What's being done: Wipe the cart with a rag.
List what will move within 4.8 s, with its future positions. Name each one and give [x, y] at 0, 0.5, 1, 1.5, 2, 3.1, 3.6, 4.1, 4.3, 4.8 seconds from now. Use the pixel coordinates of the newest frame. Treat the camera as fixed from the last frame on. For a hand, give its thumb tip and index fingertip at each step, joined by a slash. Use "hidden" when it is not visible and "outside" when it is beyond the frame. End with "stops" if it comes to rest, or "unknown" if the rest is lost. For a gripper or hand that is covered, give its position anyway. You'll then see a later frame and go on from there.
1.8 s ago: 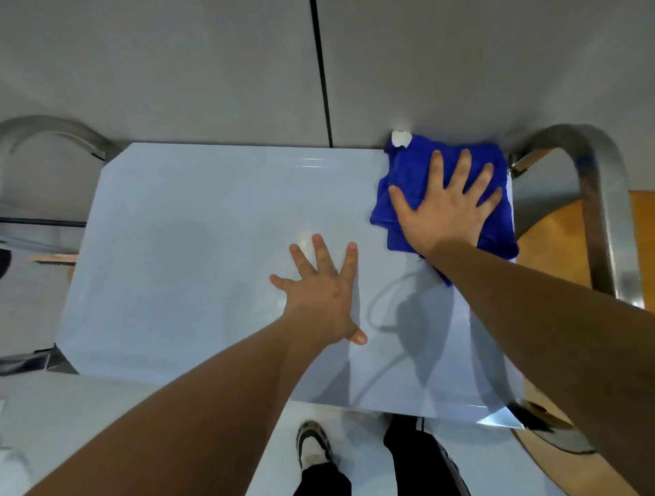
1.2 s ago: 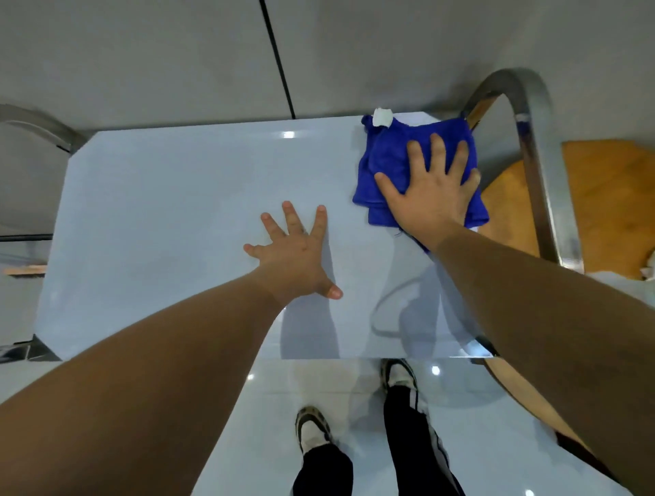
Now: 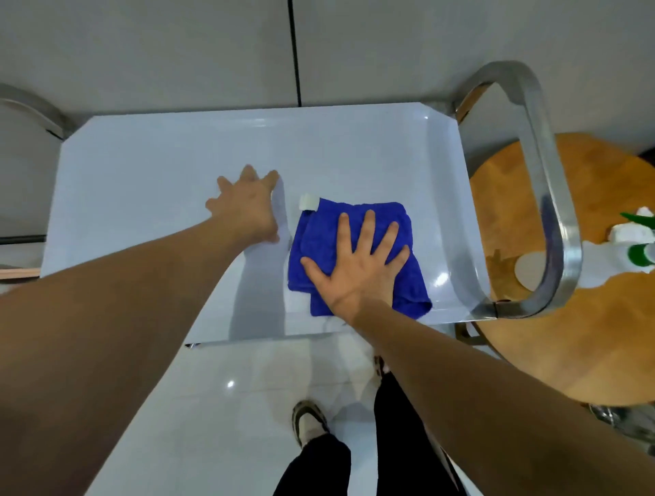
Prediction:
blue rag: [356, 259] [342, 164] [338, 142] [343, 241] [282, 296] [245, 143] [250, 214] [202, 290] [199, 292] [178, 213]
left hand: [276, 239]/[268, 180] [277, 241]/[256, 169] [274, 242]/[256, 171] [278, 244]/[258, 170] [263, 230]/[247, 183] [197, 234]/[191, 170] [193, 233]/[191, 170] [191, 234]/[188, 169] [133, 237]/[130, 169] [130, 251]/[124, 187]
right hand: [308, 257]/[349, 215] [296, 160]/[335, 129] [291, 128]/[333, 106] [300, 238]/[337, 214] [225, 302]/[277, 260] [194, 140]/[235, 114] [204, 217]/[238, 194] [147, 294]/[190, 260] [146, 297]/[191, 262] [128, 218]/[163, 183]

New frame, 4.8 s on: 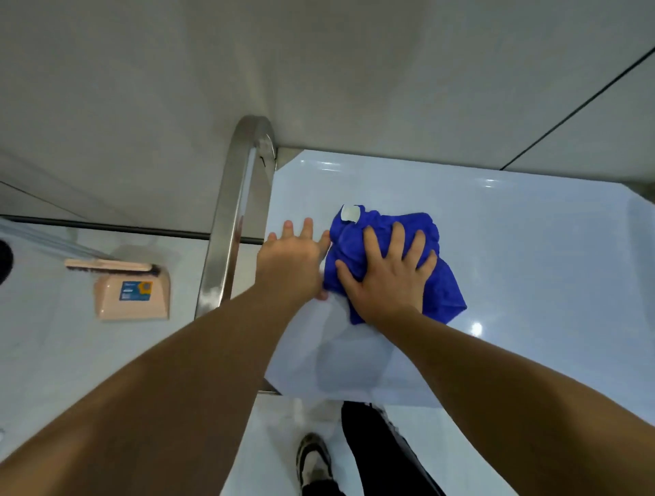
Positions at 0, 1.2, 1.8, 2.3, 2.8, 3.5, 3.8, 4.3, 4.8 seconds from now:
blue rag: [389, 264] [318, 202] [309, 305] [330, 371] [325, 312] [320, 193] [326, 197] [450, 210] [604, 225]
left hand: [328, 293]/[328, 226] [325, 295]/[267, 238] [295, 421]/[290, 388] [263, 444]/[277, 417] [299, 341]/[285, 302] [340, 297]/[299, 232] [347, 310]/[307, 236] [448, 277]/[424, 230] [587, 302]/[541, 236]
right hand: [340, 262]/[370, 229] [275, 229]/[270, 193] [262, 342]/[258, 295] [303, 420]/[288, 365] [285, 332]/[283, 280] [274, 183]/[305, 152] [285, 192]/[313, 159] [415, 201]/[442, 172] [573, 211]/[597, 186]

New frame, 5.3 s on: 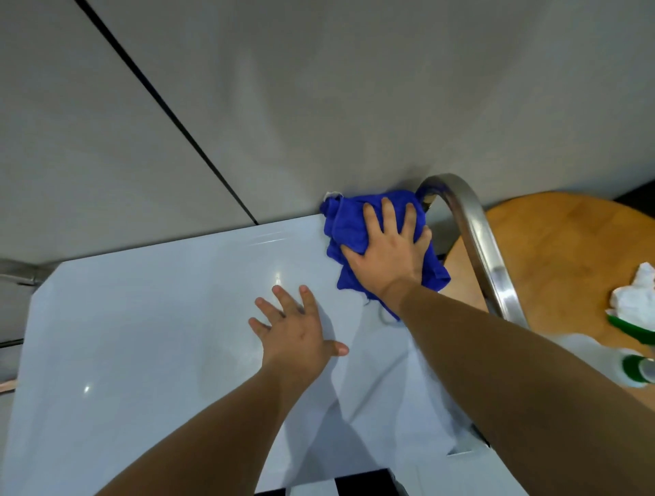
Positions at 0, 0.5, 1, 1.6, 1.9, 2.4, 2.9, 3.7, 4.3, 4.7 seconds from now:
blue rag: [383, 245] [393, 283] [368, 303] [279, 308] [187, 330] [65, 352] [44, 400] [223, 372] [424, 354] [418, 437]
left hand: [345, 341]/[298, 285] [346, 343]/[298, 284] [337, 346]/[301, 287] [210, 362]/[189, 322] [133, 409]/[91, 359] [111, 428]/[41, 403] outside outside/[211, 452] [338, 476]/[348, 405] [341, 477]/[347, 422]
right hand: [346, 241]/[370, 207] [355, 283]/[382, 247] [325, 303]/[352, 263] [236, 316]/[264, 273] [141, 344]/[165, 296] [14, 382]/[39, 328] outside/[4, 380] [189, 404]/[206, 353] [386, 361]/[412, 322] [385, 445]/[424, 419]

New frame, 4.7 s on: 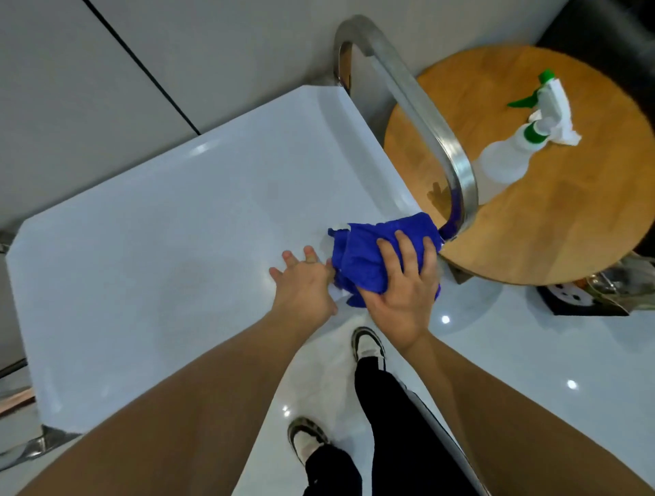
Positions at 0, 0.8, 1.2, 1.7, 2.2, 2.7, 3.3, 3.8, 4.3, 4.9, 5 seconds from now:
blue rag: [385, 256] [378, 246] [300, 287] [204, 340] [80, 421] [160, 366] [293, 329] [269, 393] [204, 364] [198, 359] [199, 353]
left hand: [332, 310]/[328, 274] [257, 328]/[236, 310] [218, 345]/[210, 322] [50, 451]/[22, 457] [23, 459]/[20, 447] [31, 449]/[21, 441] [211, 411]/[194, 397] [211, 432]/[195, 420] [181, 402]/[185, 386] [155, 374]/[146, 361] [155, 369]/[148, 359]
right hand: [361, 272]/[386, 241] [357, 249]/[384, 237] [271, 296]/[301, 278] [173, 353]/[206, 324] [90, 447]/[39, 418] [187, 381]/[146, 361] [313, 366]/[289, 331] [285, 408]/[268, 381] [188, 392]/[177, 372] [166, 380]/[146, 363] [164, 373]/[144, 354]

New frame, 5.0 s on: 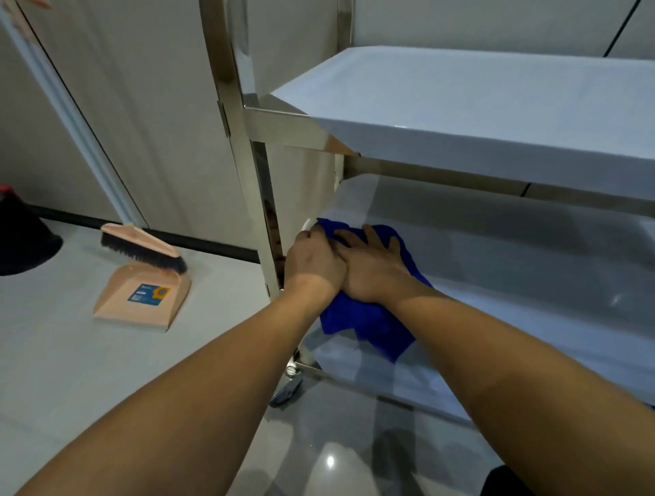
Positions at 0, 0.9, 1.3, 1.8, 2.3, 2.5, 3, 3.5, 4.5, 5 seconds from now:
blue rag: [370, 286] [365, 220] [367, 196] [377, 215] [415, 284] [419, 294] [427, 286] [417, 222] [436, 278] [468, 325]
left hand: [326, 248]/[322, 238] [366, 247]/[342, 234] [368, 248]/[344, 230] [358, 244]/[344, 238] [365, 243]/[350, 252] [374, 248]/[358, 258] [378, 241]/[371, 240] [382, 251]/[369, 232] [374, 253]/[369, 243] [412, 258]/[406, 253]
right hand: [320, 269]/[319, 235] [332, 207]/[343, 185] [336, 180]/[352, 169] [349, 197]/[364, 181] [372, 268]/[393, 236] [377, 279]/[404, 249] [382, 256]/[406, 234] [387, 203]/[412, 184] [401, 257]/[427, 229] [445, 299]/[465, 271]

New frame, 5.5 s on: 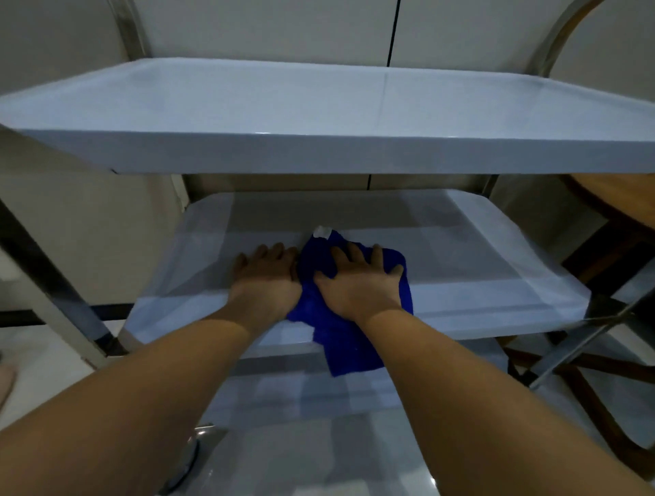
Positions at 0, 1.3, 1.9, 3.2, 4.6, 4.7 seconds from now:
blue rag: [353, 297] [352, 259] [422, 300] [402, 228] [451, 216] [449, 209]
left hand: [294, 268]/[294, 248] [292, 260]/[292, 249] [362, 277]/[355, 260] [381, 250]/[370, 250] [437, 244]/[420, 240] [437, 243]/[419, 239]
right hand: [317, 268]/[333, 241] [314, 253]/[332, 225] [400, 287]/[405, 259] [382, 218]/[395, 199] [437, 203]/[450, 197] [436, 196]/[452, 187]

